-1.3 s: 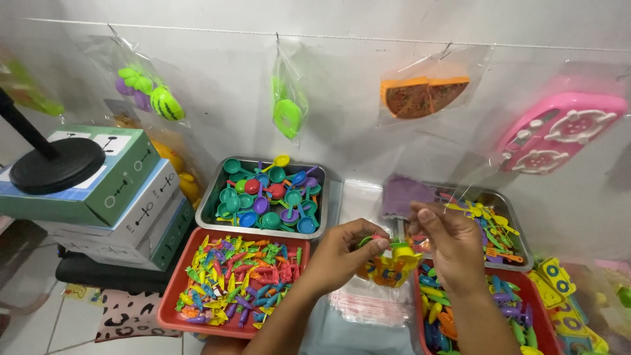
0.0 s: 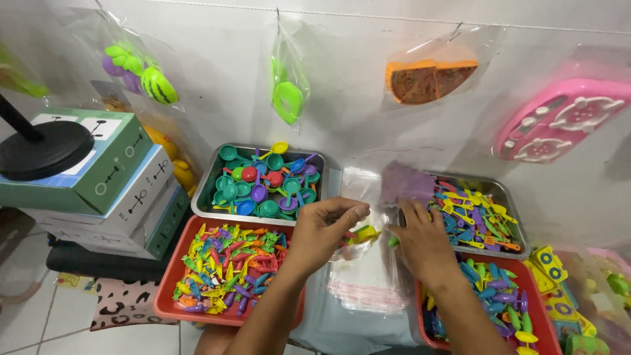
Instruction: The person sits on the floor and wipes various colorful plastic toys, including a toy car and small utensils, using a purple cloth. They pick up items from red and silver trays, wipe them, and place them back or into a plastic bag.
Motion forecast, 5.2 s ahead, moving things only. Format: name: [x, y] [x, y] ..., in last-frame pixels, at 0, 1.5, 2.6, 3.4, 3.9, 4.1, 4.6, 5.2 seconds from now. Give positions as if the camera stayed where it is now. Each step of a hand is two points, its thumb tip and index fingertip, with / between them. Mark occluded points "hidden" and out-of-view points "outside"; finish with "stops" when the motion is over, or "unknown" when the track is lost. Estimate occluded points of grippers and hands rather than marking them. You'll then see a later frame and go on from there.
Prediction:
clear plastic bag of toy kitchenware: [361, 238] [382, 247] [387, 252] [388, 263] [382, 254] [375, 250] [377, 246] [388, 258]
pair of green toy vegetables: [393, 241] [457, 207] [436, 218] [420, 232] [411, 231] [397, 214] [396, 198] [397, 195]
left hand: [364, 212]/[367, 206] [383, 238]/[388, 233] [391, 249]/[396, 229] [406, 258]/[406, 241] [391, 231]/[393, 228] [379, 218]/[382, 214] [390, 238]/[389, 199] [392, 238]/[396, 228]
right hand: [400, 247]/[393, 234] [462, 224]/[477, 208] [440, 236]/[445, 218] [438, 239]/[442, 233] [475, 250]/[493, 152] [396, 265]/[405, 190] [398, 223]/[394, 207] [423, 209]/[417, 181]

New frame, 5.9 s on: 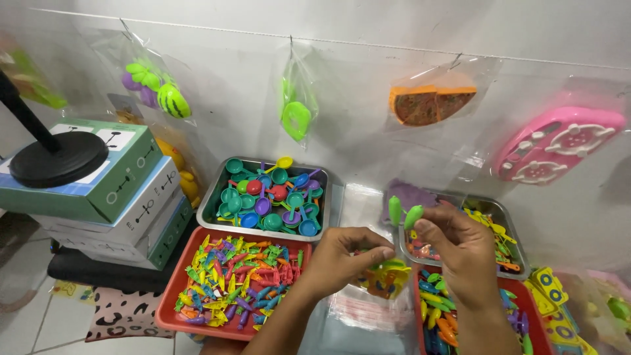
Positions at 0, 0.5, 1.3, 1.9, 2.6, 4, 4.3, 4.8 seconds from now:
clear plastic bag of toy kitchenware: [385, 272] [375, 264] [372, 263] [368, 269] [375, 270] [381, 251] [383, 244] [384, 238]
pair of green toy vegetables: [403, 213] [381, 217] [378, 218] [376, 221] [368, 241] stops
left hand: [387, 254]/[389, 250] [377, 242]/[379, 236] [370, 235]/[373, 220] [370, 243]/[367, 231] [385, 264]/[380, 237] [361, 223]/[368, 214] [364, 224]/[366, 224] [368, 226]/[365, 221]
right hand: [423, 229]/[420, 214] [388, 261]/[387, 229] [385, 249]/[386, 239] [386, 254]/[386, 236] [392, 245]/[388, 224] [408, 230]/[400, 225] [414, 231]/[409, 223] [411, 230]/[416, 226]

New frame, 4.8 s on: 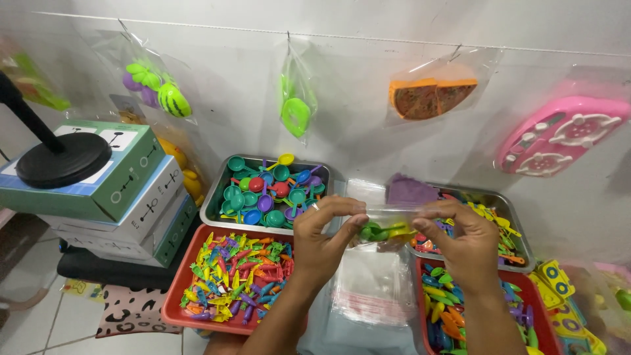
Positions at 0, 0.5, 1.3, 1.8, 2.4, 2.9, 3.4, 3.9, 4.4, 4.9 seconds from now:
clear plastic bag of toy kitchenware: [385, 230] [389, 244] [371, 210] [372, 213] [394, 239] [408, 268] [415, 248] [406, 243] [401, 234] [392, 256]
pair of green toy vegetables: [374, 232] [376, 238] [350, 202] [346, 212] [383, 239] [406, 259] [433, 231] [427, 232] [420, 225] [413, 254]
left hand: [368, 217]/[366, 213] [387, 264]/[387, 237] [370, 230]/[367, 213] [373, 240]/[369, 222] [384, 265]/[371, 253] [390, 290]/[385, 268] [398, 261]/[398, 242] [389, 242]/[381, 232] [378, 228]/[370, 228] [373, 239]/[370, 233]
right hand: [413, 222]/[417, 217] [423, 235]/[434, 215] [393, 241]/[426, 177] [396, 245]/[435, 183] [431, 244]/[463, 172] [431, 234]/[429, 226] [474, 205]/[475, 200] [456, 215]/[451, 206] [450, 216]/[444, 209] [450, 259]/[446, 240]

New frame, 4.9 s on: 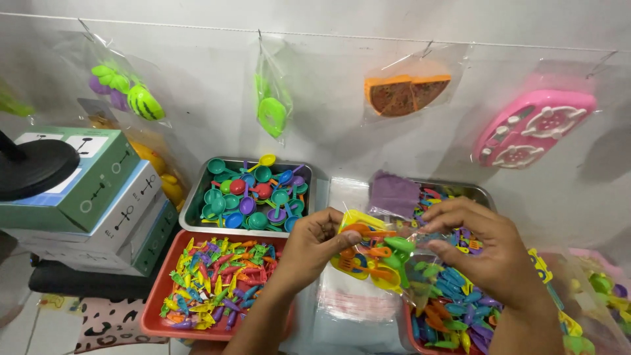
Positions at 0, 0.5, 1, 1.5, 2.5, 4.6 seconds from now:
clear plastic bag of toy kitchenware: [376, 253] [362, 247] [374, 232] [398, 244] [411, 311] outside
pair of green toy vegetables: [396, 250] [385, 246] [394, 224] [416, 231] [405, 286] outside
left hand: [356, 237]/[354, 231] [346, 234]/[343, 230] [352, 228]/[344, 222] [371, 243]/[359, 238] [404, 310]/[409, 312] outside
right hand: [433, 254]/[428, 235] [424, 236]/[423, 238] [423, 196]/[413, 210] [433, 201]/[430, 198] [400, 252]/[398, 254] unknown

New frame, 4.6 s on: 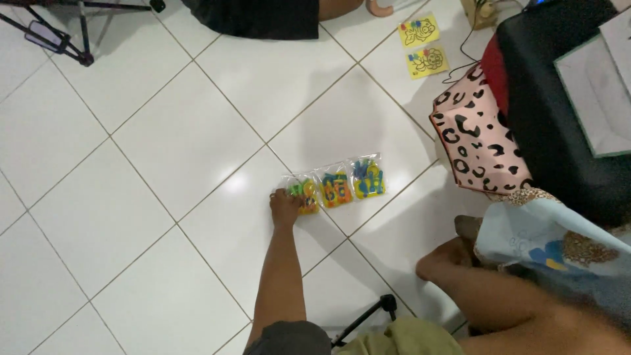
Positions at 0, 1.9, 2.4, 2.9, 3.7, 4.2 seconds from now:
clear plastic bag of toy kitchenware: [302, 195] outside hidden hidden hidden hidden
left hand: [301, 199]/[285, 193] outside outside outside outside outside

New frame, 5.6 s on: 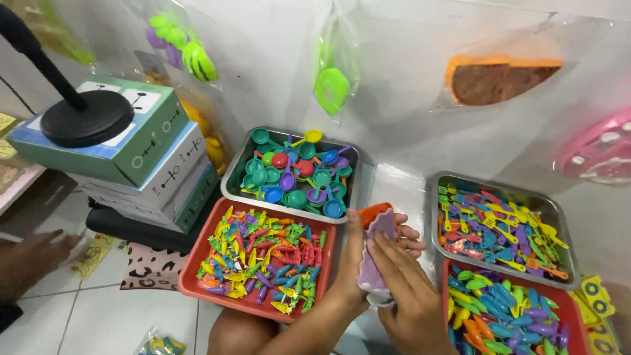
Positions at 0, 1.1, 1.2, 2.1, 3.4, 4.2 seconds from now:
purple cloth: [377, 256] [444, 265] [437, 271] [401, 266] [387, 287] [396, 267]
orange toy stove: [376, 219] [393, 247] [396, 248] [395, 230] [389, 232] [385, 226]
left hand: [343, 213]/[402, 219] [362, 217]/[407, 208] [364, 220]/[409, 210] [367, 225]/[404, 215] [347, 212]/[404, 206] [353, 210]/[398, 209]
right hand: [377, 290]/[370, 245] [436, 266]/[438, 249] [416, 268]/[432, 236] [403, 269]/[409, 251] [373, 296]/[373, 284] [398, 289]/[388, 258]

